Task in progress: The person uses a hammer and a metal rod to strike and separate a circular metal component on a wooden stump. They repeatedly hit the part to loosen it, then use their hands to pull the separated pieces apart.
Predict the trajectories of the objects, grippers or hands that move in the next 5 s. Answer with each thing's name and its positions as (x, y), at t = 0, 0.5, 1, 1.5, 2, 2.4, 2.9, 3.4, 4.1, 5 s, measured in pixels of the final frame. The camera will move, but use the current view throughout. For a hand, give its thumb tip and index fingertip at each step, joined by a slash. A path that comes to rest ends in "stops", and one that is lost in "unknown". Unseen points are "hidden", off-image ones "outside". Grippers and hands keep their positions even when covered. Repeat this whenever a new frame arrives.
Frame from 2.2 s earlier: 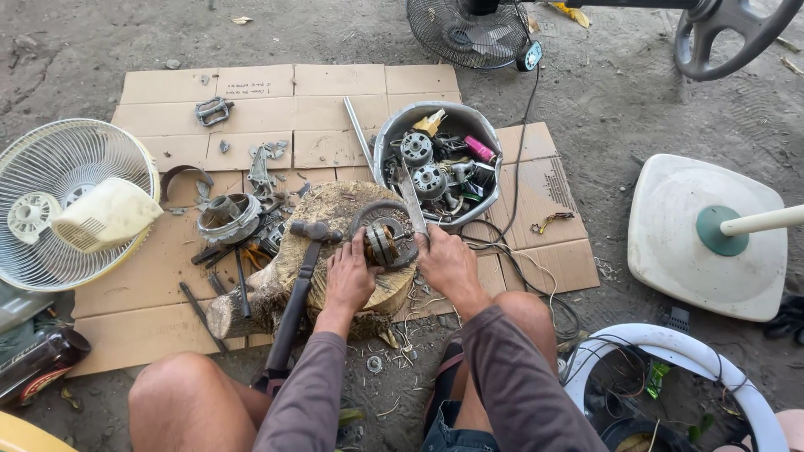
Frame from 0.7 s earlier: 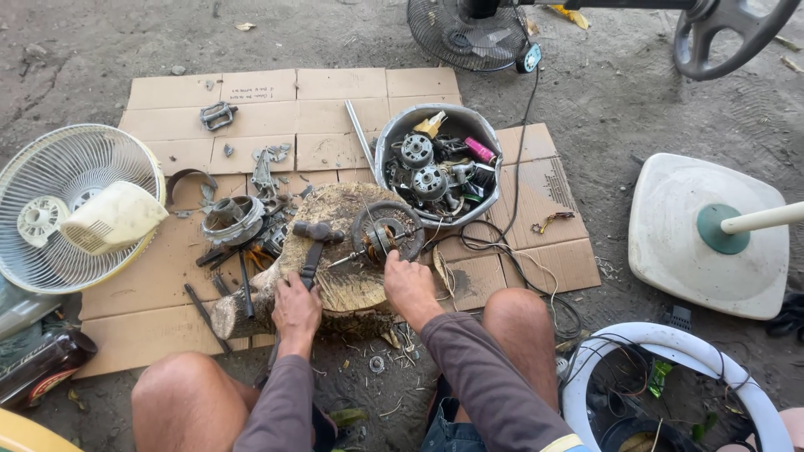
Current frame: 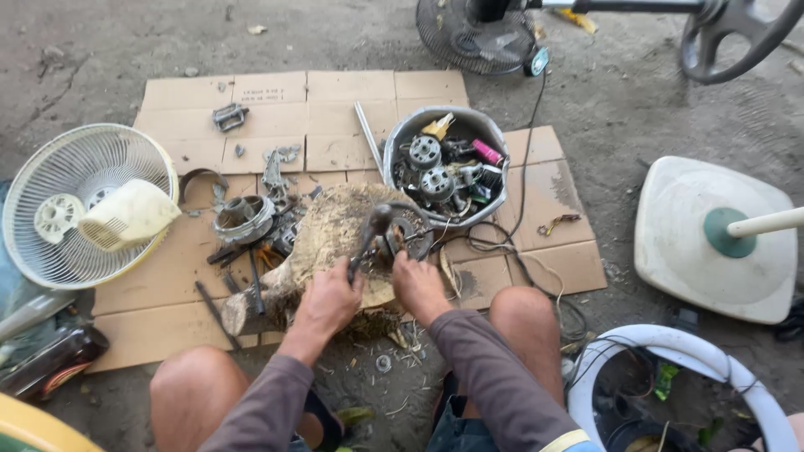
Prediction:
ball-peen hammer with dark handle: (350, 269) (352, 280) (311, 281) stops
flat metal blade: (397, 239) (397, 239) (416, 217) (410, 214) (417, 206) (416, 201) (405, 208) (406, 206) (395, 216) (374, 223)
left hand: (367, 277)/(357, 280) (360, 286)/(354, 289) (322, 292)/(305, 282) (391, 278)/(381, 229) (398, 252)/(372, 229) (398, 253)/(374, 235) (395, 261)/(364, 221) (398, 263)/(369, 226) (389, 246)/(363, 238) (384, 250)/(366, 234)
right hand: (405, 272)/(403, 270) (408, 273)/(411, 269) (416, 249)/(420, 253) (413, 245)/(416, 251) (412, 233)/(410, 238) (410, 227)/(403, 236) (403, 235)/(403, 242) (406, 231)/(404, 239) (405, 243)/(411, 248) (399, 255)/(404, 254)

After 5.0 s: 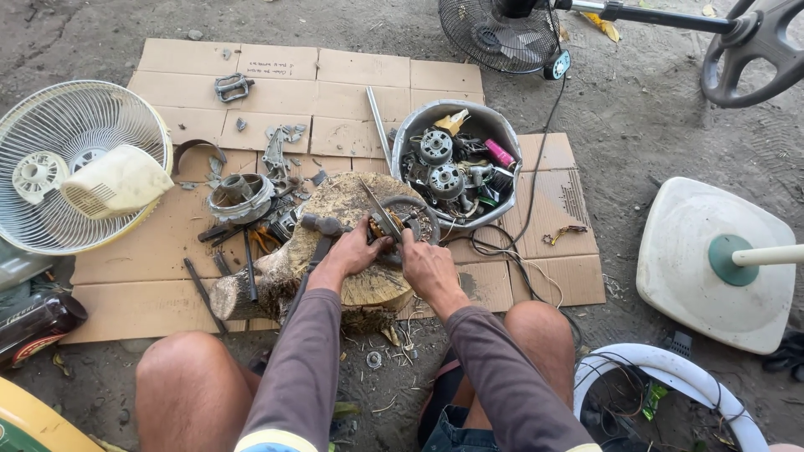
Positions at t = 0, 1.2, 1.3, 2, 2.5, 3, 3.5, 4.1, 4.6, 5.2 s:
ball-peen hammer with dark handle: (310, 265) (334, 234) (355, 240) (359, 246) (345, 248) (304, 256) (313, 267) stops
flat metal blade: (381, 211) (393, 230) (404, 231) (396, 233) (394, 228) (389, 223) (389, 222) (388, 221) (390, 230) (422, 211)
round fan motor with copper windings and shaft: (383, 229) (388, 240) (388, 240) (388, 240) (388, 240) (388, 240) (381, 236) (375, 241) (385, 243) (397, 239)
left hand: (389, 241)/(370, 222) (357, 238)/(366, 225) (375, 251)/(376, 240) (366, 239)/(360, 236) (360, 241)/(353, 248) (316, 254)/(308, 252) (357, 251)/(365, 246) (368, 265)/(353, 242) (394, 261)/(372, 227) (397, 267)/(377, 227)
right hand: (404, 247)/(409, 247) (411, 252)/(411, 251) (413, 253)/(413, 250) (412, 255)/(412, 254) (413, 257)/(412, 250) (410, 256)/(414, 255) (407, 257)/(416, 258) (403, 258)/(413, 259) (404, 267)/(414, 268) (428, 248)/(433, 251)

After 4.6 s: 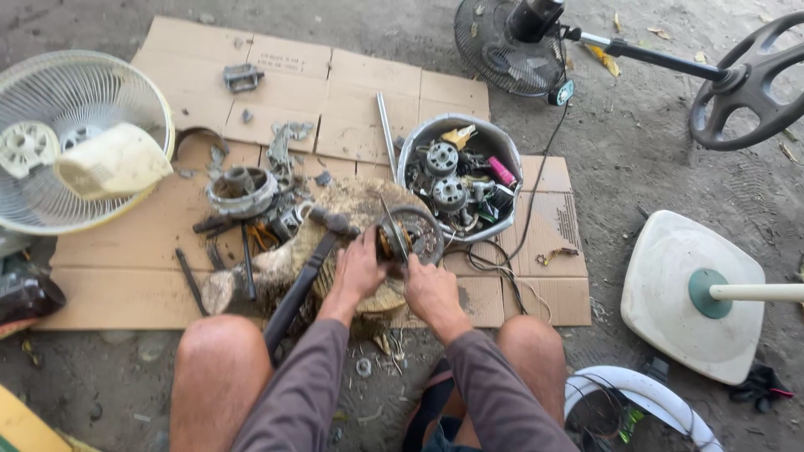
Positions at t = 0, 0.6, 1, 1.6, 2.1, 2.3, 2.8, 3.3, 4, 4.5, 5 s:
ball-peen hammer with dark handle: (310, 267) (310, 267) (310, 267) (310, 267) (310, 267) (310, 267) (310, 267) (310, 267) (308, 262) (315, 254) (368, 276)
flat metal blade: (394, 230) (430, 214) (427, 211) (422, 217) (408, 220) (402, 229) (404, 224) (405, 224) (401, 225) (403, 233) hidden
left hand: (395, 261)/(375, 225) (396, 267)/(380, 226) (399, 261)/(379, 220) (397, 244)/(378, 240) (422, 258)/(384, 234) (418, 261)/(385, 230) (411, 261)/(383, 233) (409, 261)/(383, 233) (365, 249)/(339, 240) (330, 255)/(315, 262) (388, 254)/(378, 259)
right hand: (405, 268)/(415, 270) (434, 252)/(437, 254) (434, 250)/(434, 251) (432, 256)/(431, 257) (423, 259)/(423, 252) (422, 260)/(424, 257) (423, 254)/(428, 258) (420, 254)/(428, 260) (416, 262)/(425, 264) (413, 257)/(419, 261) (423, 263)/(422, 266)

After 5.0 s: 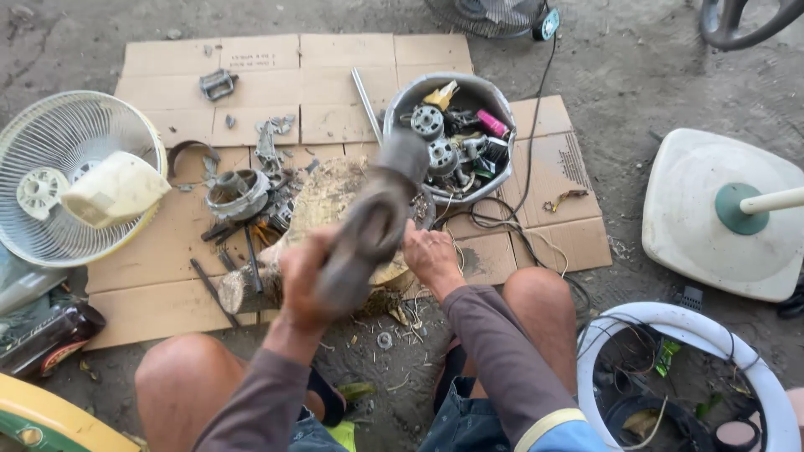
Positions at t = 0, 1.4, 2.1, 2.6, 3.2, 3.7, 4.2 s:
ball-peen hammer with dark handle: (345, 257) (316, 240) stops
flat metal blade: hidden (393, 203) (392, 207) (410, 170) (414, 157) (408, 181) (395, 177)
left hand: (353, 233)/(348, 240) (331, 241)/(322, 244) (396, 240)/(374, 200) (399, 243)/(377, 208) (395, 228)/(358, 201) (394, 224)/(368, 201) (394, 224)/(368, 207)
right hand: (410, 235)/(411, 238) (408, 237)/(418, 239) (409, 242)/(420, 245) (416, 207)/(430, 223) (417, 194)/(426, 214) (416, 207)/(425, 222) (410, 210)/(417, 221)

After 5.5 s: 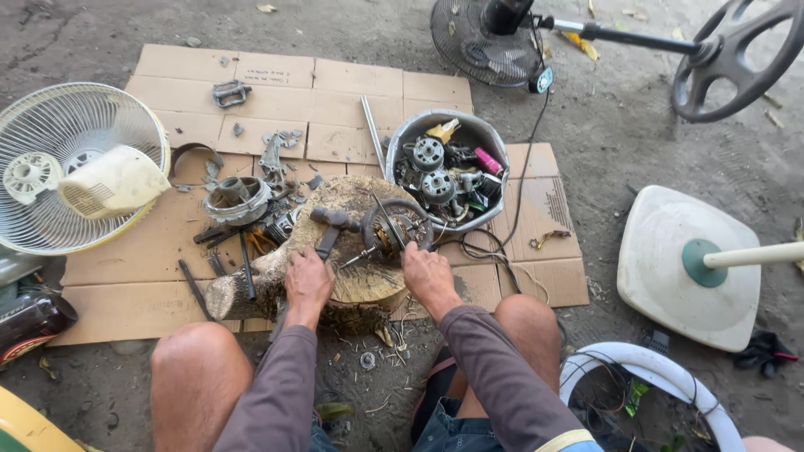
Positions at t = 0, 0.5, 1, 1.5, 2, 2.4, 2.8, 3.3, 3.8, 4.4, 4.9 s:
ball-peen hammer with dark handle: (315, 266) (335, 198) (345, 230) (310, 255) (316, 260) stops
flat metal blade: (389, 223) (386, 225) (386, 229) (385, 222) (393, 233) (433, 210) (435, 198) (421, 226) (438, 193) (436, 184) (443, 189)
left hand: (328, 264)/(316, 258) (352, 209)/(354, 199) (359, 237)/(358, 232) (325, 259)/(314, 260) (383, 265)/(366, 224) (395, 263)/(363, 232) (397, 264)/(375, 224) (401, 268)/(369, 212) stops
right hand: (409, 258)/(412, 261) (401, 257)/(410, 261) (394, 258)/(405, 263) (395, 262)/(406, 266) (404, 272)/(406, 261) (415, 244)/(421, 255) (393, 236)/(408, 238) (382, 237)/(399, 229) (398, 219)/(402, 233) (407, 218)/(403, 236) (411, 214)/(406, 235)

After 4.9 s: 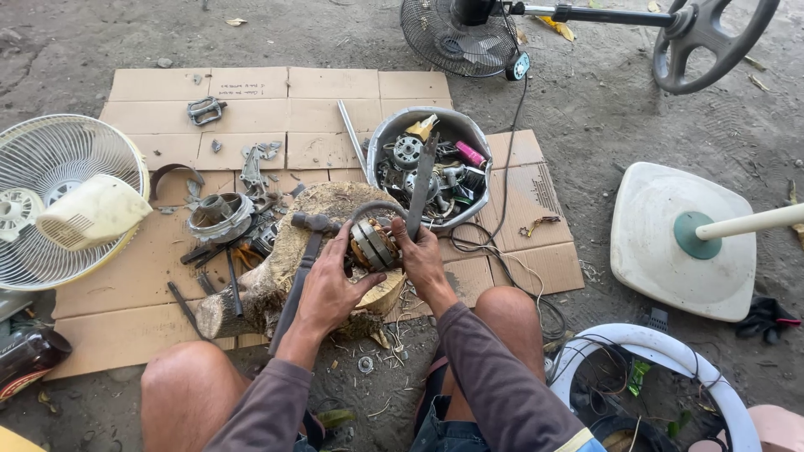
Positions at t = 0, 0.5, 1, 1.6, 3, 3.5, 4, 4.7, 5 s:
ball-peen hammer with dark handle: (304, 269) (304, 269) (304, 269) (304, 269) (304, 263) (318, 235) (348, 274) (313, 262) (299, 280)
flat metal blade: (421, 188) (416, 208) (404, 211) (395, 209) (376, 225) (377, 227) (386, 245) (384, 220) (410, 201)
left hand: (385, 274)/(347, 220) (387, 261)/(350, 222) (376, 266)/(355, 233) (356, 265)/(356, 254) (320, 261)/(298, 255) (333, 224)/(335, 245) (361, 271)/(359, 278) (326, 264)/(316, 273) (309, 280)/(295, 277)
right hand: (389, 218)/(387, 238) (389, 223)/(397, 248) (385, 239)/(398, 247) (378, 243)/(389, 242) (399, 261)/(398, 256) (399, 265)/(397, 263) (394, 269)/(401, 269) (394, 254)/(405, 261) (410, 232)/(414, 243)

